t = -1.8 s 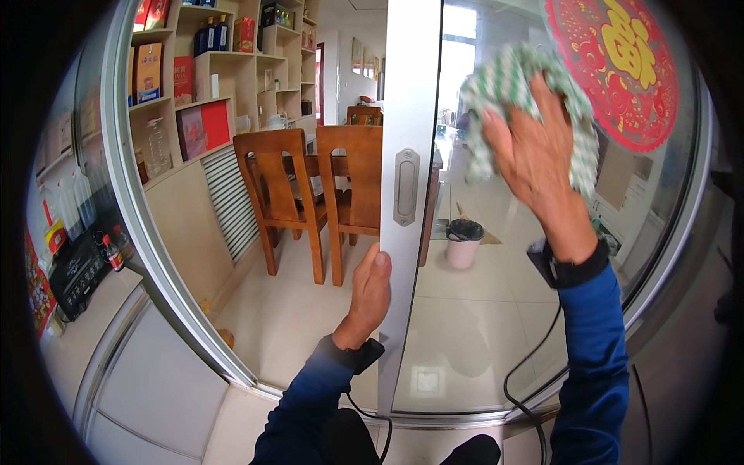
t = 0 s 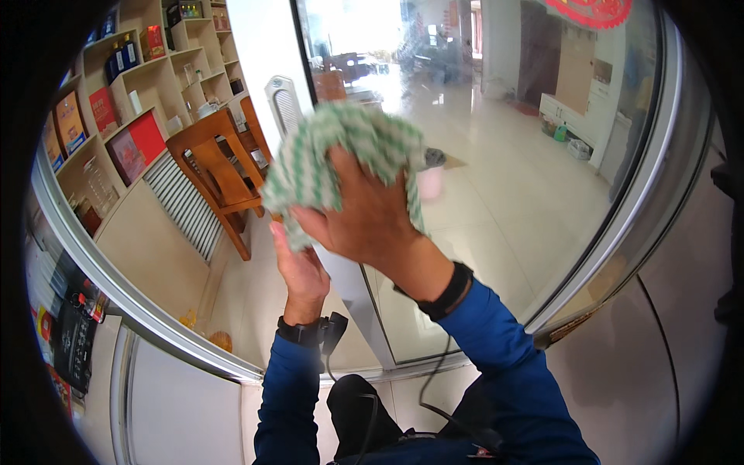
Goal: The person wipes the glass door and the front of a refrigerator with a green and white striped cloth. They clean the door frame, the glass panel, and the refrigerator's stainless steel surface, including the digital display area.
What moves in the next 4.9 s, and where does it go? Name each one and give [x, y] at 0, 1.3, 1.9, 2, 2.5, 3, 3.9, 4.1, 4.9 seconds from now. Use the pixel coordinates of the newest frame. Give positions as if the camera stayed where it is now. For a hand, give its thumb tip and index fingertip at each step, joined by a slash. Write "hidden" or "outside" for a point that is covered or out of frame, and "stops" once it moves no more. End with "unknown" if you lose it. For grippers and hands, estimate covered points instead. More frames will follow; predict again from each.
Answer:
green and white striped cloth: [343, 163] [484, 269] [531, 280] [527, 294] [540, 286] [517, 325] [511, 325] [522, 305] [519, 246]
left hand: [266, 223]/[299, 197] [299, 236]/[318, 217] [289, 237]/[306, 212] [287, 236]/[304, 212] [282, 237]/[282, 208] [268, 230]/[266, 204] [265, 233]/[274, 209] [279, 236]/[289, 214] [281, 240]/[303, 219]
right hand: [303, 219]/[321, 168] [453, 274]/[465, 267] [514, 279]/[516, 271] [517, 293]/[518, 287] [528, 283]/[541, 277] [517, 320]/[519, 319] [508, 322]/[509, 317] [507, 302]/[521, 299] [472, 262]/[492, 249]

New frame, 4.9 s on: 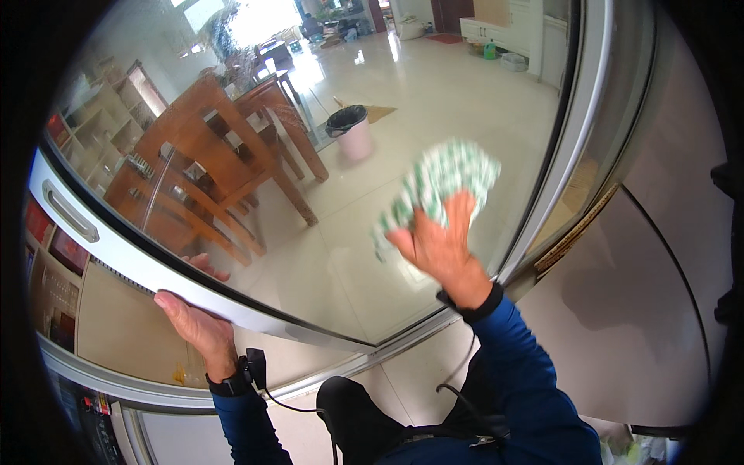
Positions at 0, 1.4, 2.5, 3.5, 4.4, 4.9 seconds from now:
green and white striped cloth: [442, 188] [492, 262] [465, 296] [448, 306] [438, 314] [388, 335]
left hand: [155, 298]/[178, 259] [141, 301]/[149, 262] [148, 288]/[155, 251] [140, 289]/[149, 250] [148, 277]/[153, 244] [149, 297]/[159, 253]
right hand: [385, 231]/[406, 204] [487, 263]/[490, 256] [462, 295]/[455, 292] [454, 300]/[445, 297] [444, 306]/[434, 310] [394, 325]/[380, 324]

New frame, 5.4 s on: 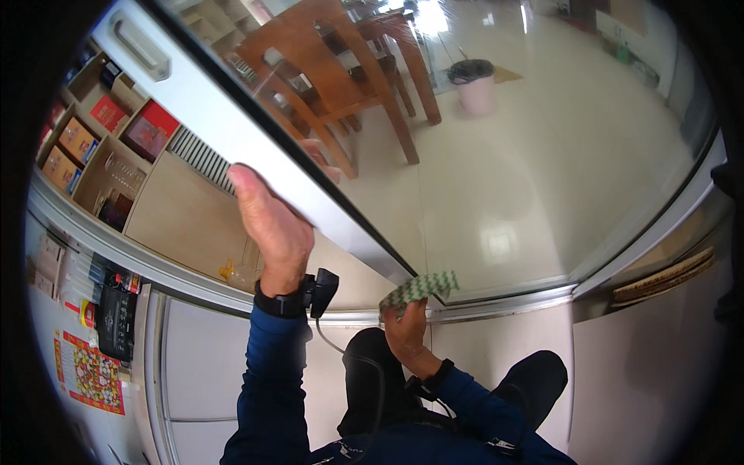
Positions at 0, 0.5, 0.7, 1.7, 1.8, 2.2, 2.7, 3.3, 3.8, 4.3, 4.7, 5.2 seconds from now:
green and white striped cloth: [418, 289] [352, 200] [336, 195] [643, 149] [637, 132] [426, 122] [542, 276] [518, 272] [464, 297] [450, 306] [434, 299] [400, 279]
left hand: [225, 175]/[284, 139] [230, 169]/[284, 134] [220, 175]/[281, 134] [232, 177]/[306, 140] [233, 176]/[306, 139] [244, 175]/[290, 141] [219, 191]/[254, 128] [207, 187]/[221, 140] [222, 189]/[266, 139] [229, 183]/[272, 135] [234, 182]/[289, 143] [233, 174]/[300, 143]
right hand: [388, 305]/[406, 286] [325, 234]/[316, 216] [320, 236]/[306, 221] [603, 138]/[606, 123] [598, 128]/[598, 114] [403, 164]/[406, 134] [533, 275]/[547, 275] [495, 268]/[517, 270] [457, 291]/[466, 292] [459, 294]/[446, 285] [445, 286]/[431, 279] [368, 298]/[374, 280]

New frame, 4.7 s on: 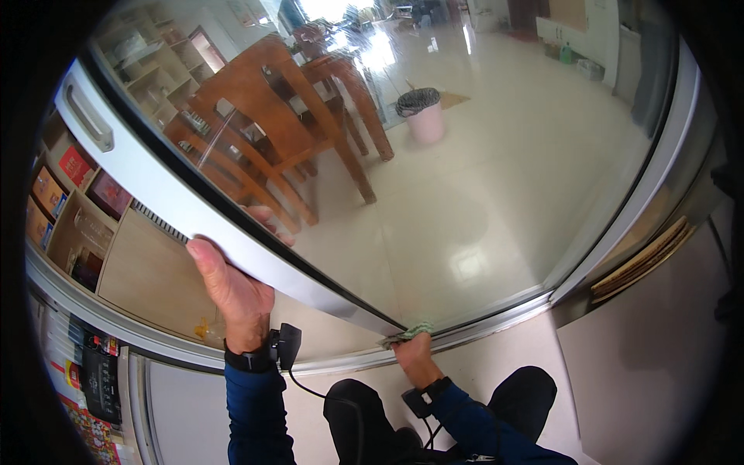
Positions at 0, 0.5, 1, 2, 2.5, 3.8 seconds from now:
green and white striped cloth: [409, 334] [367, 322] [300, 237] [317, 248] [470, 38] outside
left hand: [184, 248]/[233, 203] [184, 239]/[244, 202] [192, 224]/[231, 192] [208, 232]/[252, 195] [204, 233]/[260, 203] [213, 242]/[265, 211]
right hand: [418, 319]/[403, 315] [338, 345]/[341, 327] [287, 285]/[275, 263] [291, 277]/[276, 245] [406, 80]/[417, 53] outside/[584, 1]

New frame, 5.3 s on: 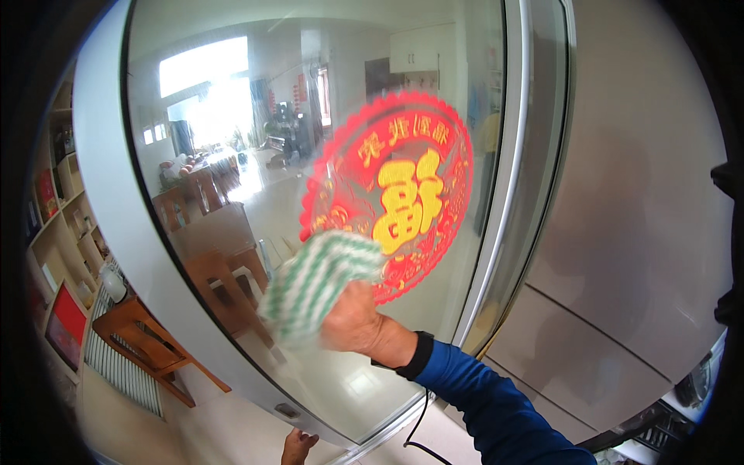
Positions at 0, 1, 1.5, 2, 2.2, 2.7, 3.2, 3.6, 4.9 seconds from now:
green and white striped cloth: [320, 282] [194, 70] hidden [207, 275] [198, 199] outside [318, 289] [277, 396] [343, 427]
left hand: [316, 439]/[313, 429] [193, 358]/[203, 334] [206, 339]/[239, 324] [194, 338]/[226, 314] [202, 338]/[236, 320] [219, 343]/[247, 331] [219, 374]/[202, 344] [319, 439]/[278, 385] [351, 427]/[358, 404]
right hand: [304, 306]/[307, 281] [174, 127]/[182, 103] unknown

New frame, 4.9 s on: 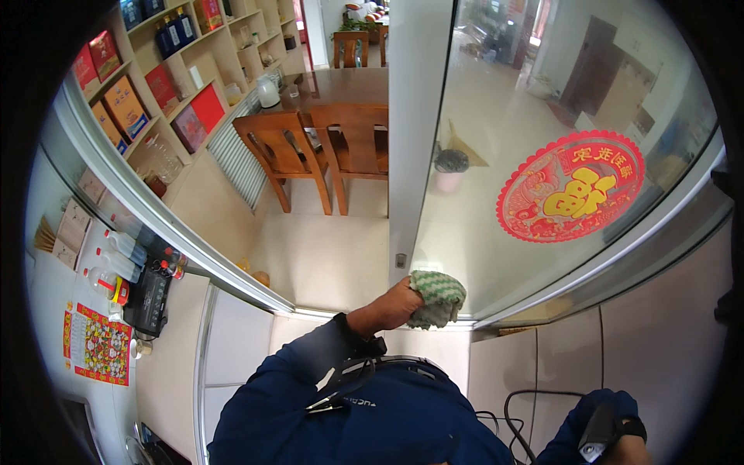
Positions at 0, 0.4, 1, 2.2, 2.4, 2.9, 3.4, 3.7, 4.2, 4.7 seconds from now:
green and white striped cloth: [436, 298] [436, 299] [436, 295] outside [529, 85] [486, 254] [504, 272] [500, 263] [481, 257] [522, 292]
left hand: [442, 301]/[457, 290] [444, 297]/[455, 292] [444, 295]/[456, 287] [376, 197]/[349, 154] [371, 208]/[349, 171] [477, 267]/[492, 240] [488, 241]/[507, 241] [488, 236]/[506, 238] [480, 222]/[510, 215] [515, 288]/[534, 250]

